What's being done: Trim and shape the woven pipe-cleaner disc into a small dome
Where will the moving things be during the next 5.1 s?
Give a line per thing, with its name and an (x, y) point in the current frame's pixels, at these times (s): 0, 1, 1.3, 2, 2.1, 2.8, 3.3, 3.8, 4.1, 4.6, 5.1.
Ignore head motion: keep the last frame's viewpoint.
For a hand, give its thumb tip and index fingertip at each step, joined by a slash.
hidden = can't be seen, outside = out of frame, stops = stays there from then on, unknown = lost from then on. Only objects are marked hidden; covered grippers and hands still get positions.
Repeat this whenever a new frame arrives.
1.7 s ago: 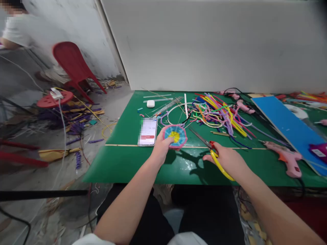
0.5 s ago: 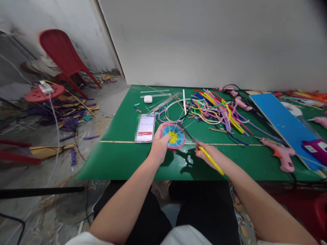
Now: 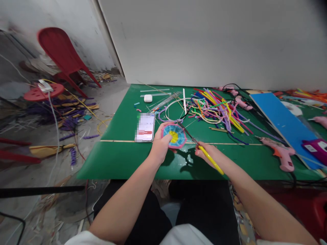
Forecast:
woven pink, blue and yellow pipe-cleaner disc: (174, 135) (174, 136) (174, 136) (176, 138) (178, 139) (180, 141) stops
yellow-handled scissors: (201, 147) (201, 147) (201, 147) (204, 150) (206, 151) (209, 151) stops
left hand: (173, 138)/(174, 124) (174, 138)/(174, 125) (174, 138)/(174, 125) (175, 141)/(178, 128) (177, 142)/(179, 130) (179, 143)/(181, 132) stops
right hand: (192, 151)/(197, 153) (191, 151)/(197, 153) (192, 150)/(198, 154) (194, 152)/(201, 158) (195, 154)/(205, 160) (199, 153)/(211, 161) (201, 153)/(209, 162) stops

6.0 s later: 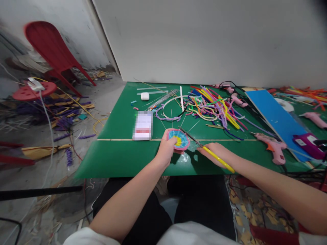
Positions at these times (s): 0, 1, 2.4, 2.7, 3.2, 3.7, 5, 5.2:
woven pink, blue and yellow pipe-cleaner disc: (178, 140) (176, 138) (178, 141) (178, 141) (179, 140) (186, 127) (172, 132) (172, 133)
yellow-handled scissors: (206, 149) (206, 148) (206, 148) (206, 148) (207, 149) (209, 141) (198, 145) (198, 145)
left hand: (179, 141)/(177, 132) (176, 140)/(178, 130) (178, 142)/(181, 133) (178, 143)/(181, 134) (179, 137)/(181, 132) (190, 140)/(177, 119) (178, 131)/(175, 124) (175, 132)/(171, 122)
right hand: (199, 148)/(207, 158) (198, 151)/(205, 157) (198, 151)/(206, 157) (197, 151)/(207, 157) (199, 149)/(207, 158) (203, 144)/(209, 151) (190, 145)/(197, 149) (190, 148)/(195, 149)

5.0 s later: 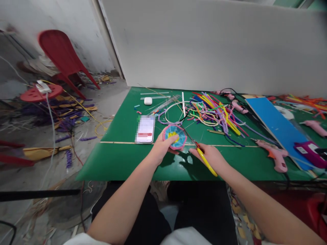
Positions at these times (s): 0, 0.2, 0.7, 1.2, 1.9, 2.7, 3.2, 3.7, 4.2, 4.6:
woven pink, blue and yellow pipe-cleaner disc: (174, 137) (174, 137) (174, 138) (175, 139) (178, 142) stops
yellow-handled scissors: (199, 150) (199, 150) (199, 150) (201, 151) (205, 154) (207, 155) stops
left hand: (180, 136)/(177, 128) (177, 137)/(173, 126) (176, 140)/(172, 127) (177, 142)/(173, 129) (179, 146)/(177, 133) (180, 147)/(178, 135) stops
right hand: (191, 149)/(198, 154) (191, 153)/(196, 154) (191, 153)/(195, 155) (192, 150)/(196, 156) (202, 156)/(204, 161) (205, 157)/(207, 163) (205, 157)/(208, 162) (206, 157)/(209, 163) (207, 158)/(209, 164) (201, 155)/(207, 161)

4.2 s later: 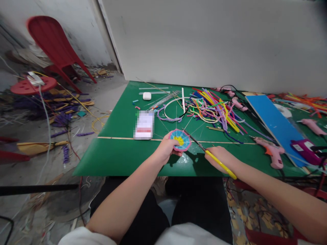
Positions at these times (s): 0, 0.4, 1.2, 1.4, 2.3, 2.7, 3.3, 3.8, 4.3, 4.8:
right hand: (206, 154)/(208, 160) (200, 151)/(206, 157) (197, 150)/(204, 157) (198, 149)/(204, 156) (206, 154)/(206, 158) (198, 149)/(203, 157) (196, 150)/(205, 158) (202, 155)/(204, 155) stops

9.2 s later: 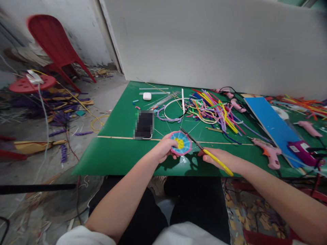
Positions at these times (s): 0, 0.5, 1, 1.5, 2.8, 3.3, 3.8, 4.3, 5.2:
right hand: (201, 158)/(200, 158) (201, 157)/(200, 157) (201, 158)/(200, 158) (200, 157)/(200, 158) (198, 155)/(204, 159) (199, 155)/(204, 159) (198, 154)/(205, 159) (199, 152)/(204, 159) (196, 153)/(204, 159)

